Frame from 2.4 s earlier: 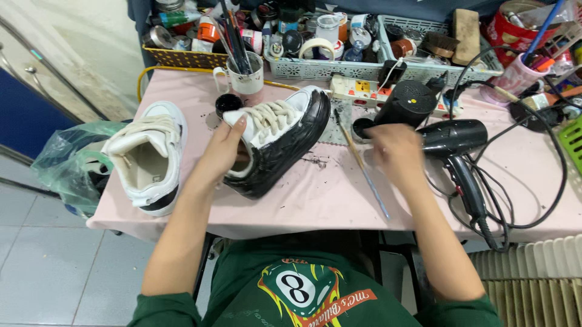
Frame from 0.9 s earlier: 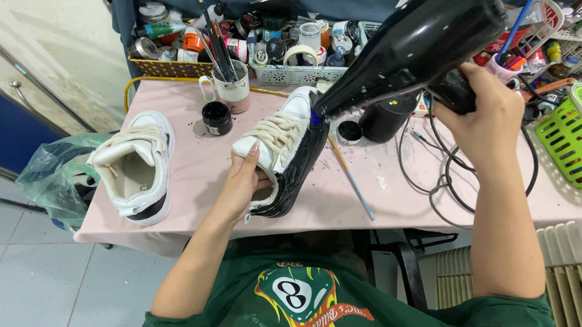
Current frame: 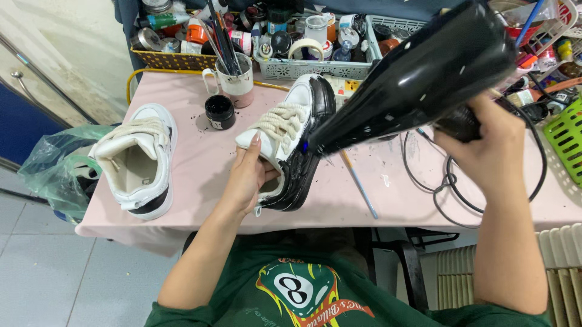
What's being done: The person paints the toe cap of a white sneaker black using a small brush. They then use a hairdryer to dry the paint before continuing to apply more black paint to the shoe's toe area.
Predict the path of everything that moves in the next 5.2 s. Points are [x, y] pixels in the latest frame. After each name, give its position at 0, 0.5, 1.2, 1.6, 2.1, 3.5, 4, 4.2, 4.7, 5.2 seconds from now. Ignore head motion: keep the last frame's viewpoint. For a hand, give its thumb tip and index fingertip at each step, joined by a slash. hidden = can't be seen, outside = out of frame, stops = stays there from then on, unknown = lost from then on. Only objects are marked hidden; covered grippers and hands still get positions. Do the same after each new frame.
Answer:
white sneaker with black-painted side: [289, 144] [291, 135] [281, 131] [281, 131] [283, 130] [284, 138] [278, 135] [280, 134] [281, 136] [275, 143]
black hairdryer: [427, 80] [427, 125] [416, 162] [423, 146] [432, 153] [451, 117] [451, 137] [448, 144] [467, 140] [469, 104]
left hand: [256, 137]/[264, 130] [255, 133]/[267, 125] [241, 134]/[260, 127] [237, 134]/[255, 126] [238, 134]/[255, 124] [244, 140]/[254, 130] [232, 136]/[250, 127] [231, 136]/[250, 127] [235, 140]/[240, 127] [240, 140]/[245, 129]
right hand: [438, 130]/[452, 104] [425, 153]/[446, 139] [427, 175]/[446, 150] [430, 160]/[447, 146] [435, 164]/[451, 148] [435, 142]/[459, 136] [432, 164]/[454, 156] [430, 167]/[454, 152] [442, 162]/[468, 154] [451, 143]/[469, 140]

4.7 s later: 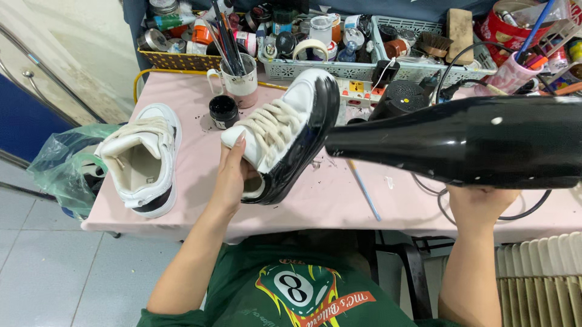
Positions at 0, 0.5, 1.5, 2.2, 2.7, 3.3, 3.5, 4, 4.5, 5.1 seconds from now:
white sneaker with black-painted side: [284, 136] [278, 144] [276, 152] [279, 148] [285, 139] [274, 144] [269, 149] [263, 154] [269, 139] [275, 139]
black hairdryer: [473, 143] [475, 106] [463, 109] [431, 96] [408, 144] [453, 126] [445, 134] [437, 140] stops
left hand: [238, 140]/[244, 127] [243, 140]/[248, 129] [237, 128]/[250, 125] [250, 130]/[257, 126] [249, 125]/[256, 121] [242, 125]/[244, 120] [246, 124]/[245, 122] [258, 128]/[244, 131] [261, 116]/[251, 113] [281, 118]/[260, 105]
right hand: [447, 164]/[474, 156] [456, 145]/[475, 142] [449, 152]/[464, 145] [431, 134]/[451, 124] [407, 162]/[421, 152] [442, 167]/[455, 163] [438, 173]/[448, 167] [435, 163]/[459, 151] [345, 163]/[349, 148] [367, 158]/[371, 142]

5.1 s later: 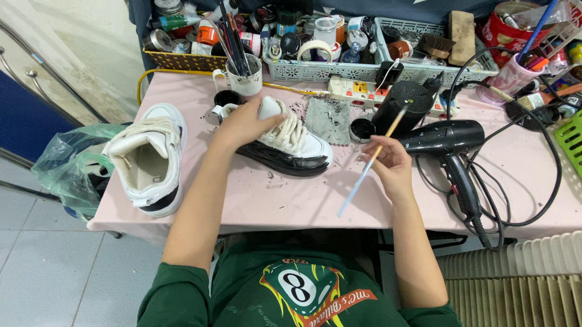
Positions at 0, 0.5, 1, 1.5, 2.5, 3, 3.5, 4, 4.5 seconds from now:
white sneaker with black-painted side: [277, 139] [280, 131] [290, 137] [290, 138] [295, 144] [294, 149] [295, 141] [298, 136] [302, 136]
paintbrush with blue and wood handle: [370, 164] [410, 156] [436, 159] [415, 140] [412, 104] [393, 89] [408, 161] [336, 204] [306, 190]
left hand: [284, 119]/[263, 105] [288, 112]/[274, 95] [298, 125]/[295, 91] [298, 130]/[288, 94] [297, 138]/[289, 103] [297, 144]/[289, 109] [300, 137]/[290, 103] [302, 131]/[293, 98] [305, 130]/[297, 98]
right hand: [369, 158]/[373, 142] [397, 143]/[398, 133] [405, 141]/[405, 144] [381, 131]/[385, 134] [388, 129]/[393, 136] [381, 137]/[389, 141] [406, 168]/[401, 169] [334, 197]/[342, 196] [326, 190]/[334, 189]

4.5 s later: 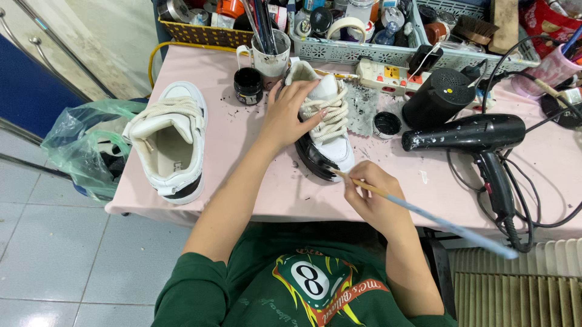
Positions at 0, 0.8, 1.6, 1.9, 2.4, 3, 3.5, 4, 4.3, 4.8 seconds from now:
paintbrush with blue and wood handle: [411, 208] [393, 193] [391, 184] [392, 176] [398, 172] [423, 171] [428, 188] [432, 187] [423, 189] [408, 187]
right hand: [344, 180]/[353, 180] [335, 170]/[345, 170] [338, 165]/[347, 161] [332, 167]/[342, 164] [336, 167]/[345, 165] [352, 171]/[363, 168] [355, 175]/[366, 175] [360, 173]/[370, 173] [356, 174]/[368, 173] [346, 171]/[359, 170]

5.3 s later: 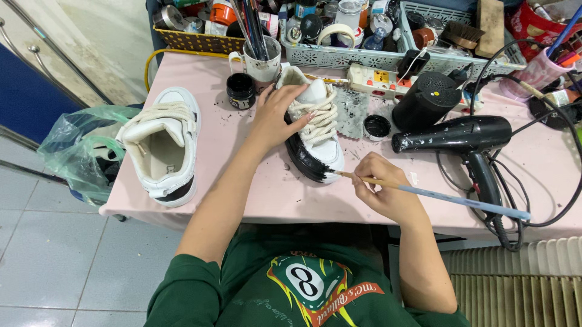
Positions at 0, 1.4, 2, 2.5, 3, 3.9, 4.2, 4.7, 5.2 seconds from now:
white sneaker with black-painted side: [310, 124] [308, 125] [305, 125] [299, 125] [266, 125] stops
paintbrush with blue and wood handle: [418, 192] [391, 245] [424, 232] [466, 218] [414, 176] [398, 190] [396, 196] [390, 198] [390, 201]
left hand: [311, 118]/[304, 85] [307, 119]/[303, 85] [312, 112]/[300, 86] [318, 106]/[294, 86] [282, 101]/[249, 88] [281, 102]/[250, 96] stops
right hand: [357, 179]/[366, 179] [347, 204]/[352, 210] [379, 195]/[387, 203] [439, 188]/[443, 192] [373, 151]/[378, 156] [355, 162]/[360, 167] [355, 164]/[360, 168] [351, 167]/[358, 171] [352, 168]/[357, 172]

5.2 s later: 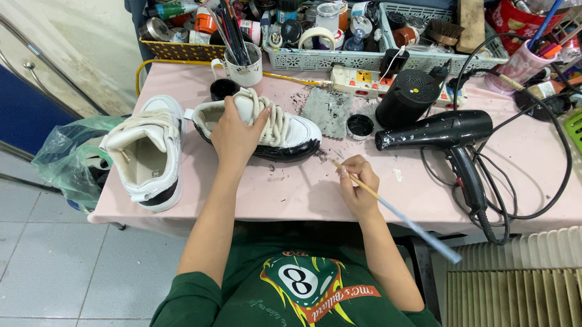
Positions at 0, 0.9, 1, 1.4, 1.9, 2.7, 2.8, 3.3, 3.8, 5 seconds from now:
paintbrush with blue and wood handle: [382, 200] [388, 193] [386, 196] [382, 198] [394, 181] [393, 181] [393, 181] [392, 183] [395, 181] [393, 186]
right hand: [343, 168]/[349, 172] [344, 166]/[350, 170] [348, 163]/[353, 167] [346, 167]/[352, 172] [355, 160]/[357, 165] stops

